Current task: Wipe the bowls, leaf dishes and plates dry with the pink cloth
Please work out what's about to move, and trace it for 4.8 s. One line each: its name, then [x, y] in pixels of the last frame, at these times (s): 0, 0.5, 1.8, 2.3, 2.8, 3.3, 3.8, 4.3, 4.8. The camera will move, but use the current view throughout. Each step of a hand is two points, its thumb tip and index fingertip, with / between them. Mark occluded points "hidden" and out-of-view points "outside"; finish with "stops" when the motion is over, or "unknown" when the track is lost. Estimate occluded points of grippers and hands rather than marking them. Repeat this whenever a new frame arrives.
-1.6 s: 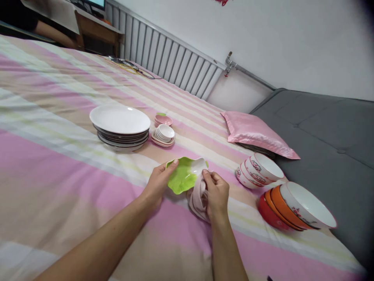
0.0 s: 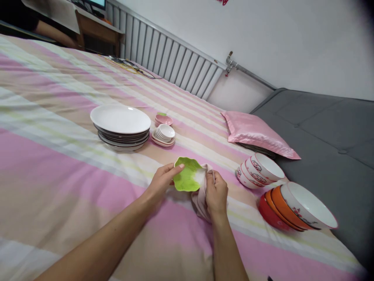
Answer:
green and white leaf dish: [189, 175] [187, 173] [184, 172] [183, 173] [176, 169] [174, 170] [173, 169] [181, 167] [181, 166]
pale pink cloth: [202, 197] [201, 198] [205, 192] [202, 192] [199, 198] [197, 197] [192, 195] stops
left hand: [186, 166]/[188, 172] [184, 180]/[188, 169] [177, 161]/[181, 161] [177, 161]/[180, 162] [170, 160]/[173, 163] [168, 160]/[170, 164] [171, 159]/[174, 165] [177, 160]/[180, 162] [178, 161]/[180, 161]
right hand: [209, 171]/[204, 174] [201, 175]/[203, 170] [214, 170]/[208, 173] [206, 171]/[206, 164] [196, 177]/[201, 182] [194, 182]/[197, 185] [193, 188]/[196, 191] [185, 185]/[185, 183] [188, 180]/[187, 187]

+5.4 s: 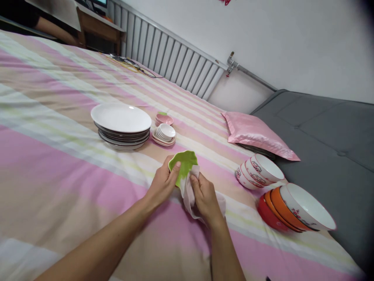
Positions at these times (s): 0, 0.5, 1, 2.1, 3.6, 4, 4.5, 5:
green and white leaf dish: [184, 168] [187, 170] [187, 174] [198, 171] [191, 174] [192, 174] [193, 175] [198, 167]
pale pink cloth: [191, 195] [191, 198] [194, 205] [198, 206] [201, 199] [200, 199] [200, 203] [199, 206]
left hand: [181, 162]/[183, 158] [184, 165]/[187, 159] [185, 165]/[189, 161] [194, 187]/[194, 168] [187, 172]/[194, 168] [190, 172]/[197, 168] [191, 173]/[195, 167] [197, 182]/[192, 160]
right hand: [192, 176]/[188, 181] [195, 174]/[190, 180] [197, 174]/[191, 180] [204, 173]/[200, 169] [216, 168]/[205, 166] [204, 173]/[211, 167] [206, 172]/[206, 171] [200, 174]/[200, 170]

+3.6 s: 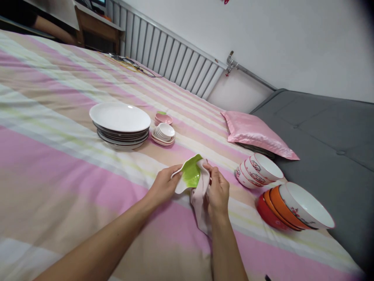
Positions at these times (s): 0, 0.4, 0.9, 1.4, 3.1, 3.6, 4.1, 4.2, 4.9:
green and white leaf dish: [191, 173] [191, 173] [192, 175] [197, 167] [191, 167] [194, 167] [190, 162] [189, 163] [193, 165]
left hand: [186, 171]/[193, 168] [189, 171]/[196, 167] [190, 173]/[194, 167] [195, 182]/[191, 160] [192, 173]/[192, 163] [195, 175]/[197, 168] [190, 167]/[189, 160] [190, 168]/[190, 161] [193, 173]/[195, 163]
right hand: [215, 168]/[205, 165] [203, 173]/[210, 166] [206, 171]/[205, 170] [199, 173]/[199, 170] [199, 173]/[198, 169] [202, 171]/[199, 169] [203, 171]/[196, 170] [200, 172]/[196, 169] [207, 170]/[209, 171]

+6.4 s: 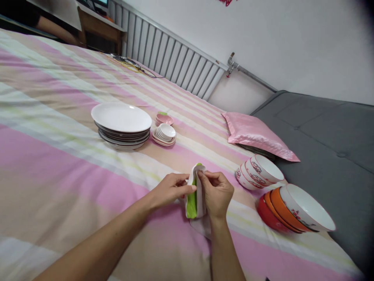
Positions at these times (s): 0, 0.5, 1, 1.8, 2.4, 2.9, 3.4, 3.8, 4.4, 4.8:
green and white leaf dish: [193, 191] [192, 195] [194, 195] [190, 198] [183, 203] [180, 207] [181, 207] [183, 201] [192, 199] [192, 202]
left hand: [196, 188]/[193, 192] [193, 192]/[187, 195] [196, 190]/[189, 194] [193, 188]/[187, 193] [188, 183]/[177, 190] [187, 188]/[174, 191] [185, 188]/[176, 191] [187, 181]/[174, 187] [199, 193]/[193, 190] [196, 195]/[189, 188]
right hand: [200, 173]/[204, 174] [203, 171]/[208, 174] [203, 173]/[208, 176] [202, 173]/[207, 176] [199, 175]/[204, 178] [196, 176]/[199, 175] [196, 175]/[194, 169] [197, 173]/[197, 166] [193, 177]/[195, 171] [196, 174]/[195, 174]

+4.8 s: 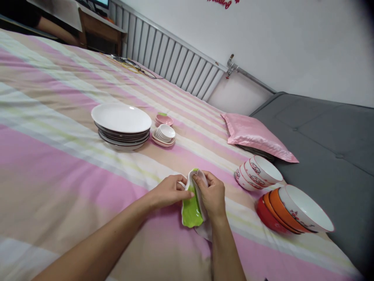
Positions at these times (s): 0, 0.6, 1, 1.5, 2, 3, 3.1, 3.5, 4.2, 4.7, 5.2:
green and white leaf dish: [192, 202] [194, 195] [191, 183] [190, 176] [189, 170] [189, 171] [191, 171] [188, 183] [181, 188] [184, 188] [183, 184]
pale pink cloth: [203, 208] [204, 217] [202, 216] [201, 211] [199, 208] [196, 206] [198, 206] [203, 210] [201, 202] [200, 203] [198, 200]
left hand: [196, 195]/[189, 188] [196, 191]/[189, 184] [198, 183]/[189, 176] [194, 175]/[186, 170] [192, 171]/[185, 164] [194, 179]/[186, 163] [194, 176]/[188, 165] [191, 173]/[192, 183] [196, 185]/[194, 182] [196, 182]/[192, 181] [196, 175]/[189, 176]
right hand: [196, 175]/[194, 175] [199, 174]/[194, 171] [196, 176]/[195, 174] [198, 176]/[195, 174] [199, 173]/[195, 178] [197, 172]/[193, 172] [201, 171]/[197, 170] [204, 172]/[200, 174] [203, 172]/[203, 169] [200, 173]/[196, 171] [199, 173]/[194, 174]

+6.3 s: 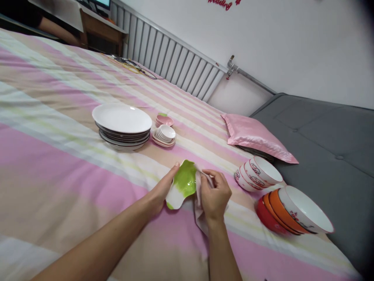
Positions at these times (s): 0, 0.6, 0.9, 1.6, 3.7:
green and white leaf dish: [183, 184] [182, 182] [184, 181] [183, 193] [182, 173]
pale pink cloth: [200, 203] [217, 207] [217, 206] [198, 221] [216, 211]
left hand: [182, 163]/[192, 171] [181, 165]/[194, 177] [181, 165]/[191, 180] [186, 168]/[198, 183] [177, 162]/[185, 171]
right hand: [205, 175]/[203, 172] [181, 186]/[178, 185] [174, 198]/[169, 198] [199, 175]/[197, 172] [174, 187]/[171, 187]

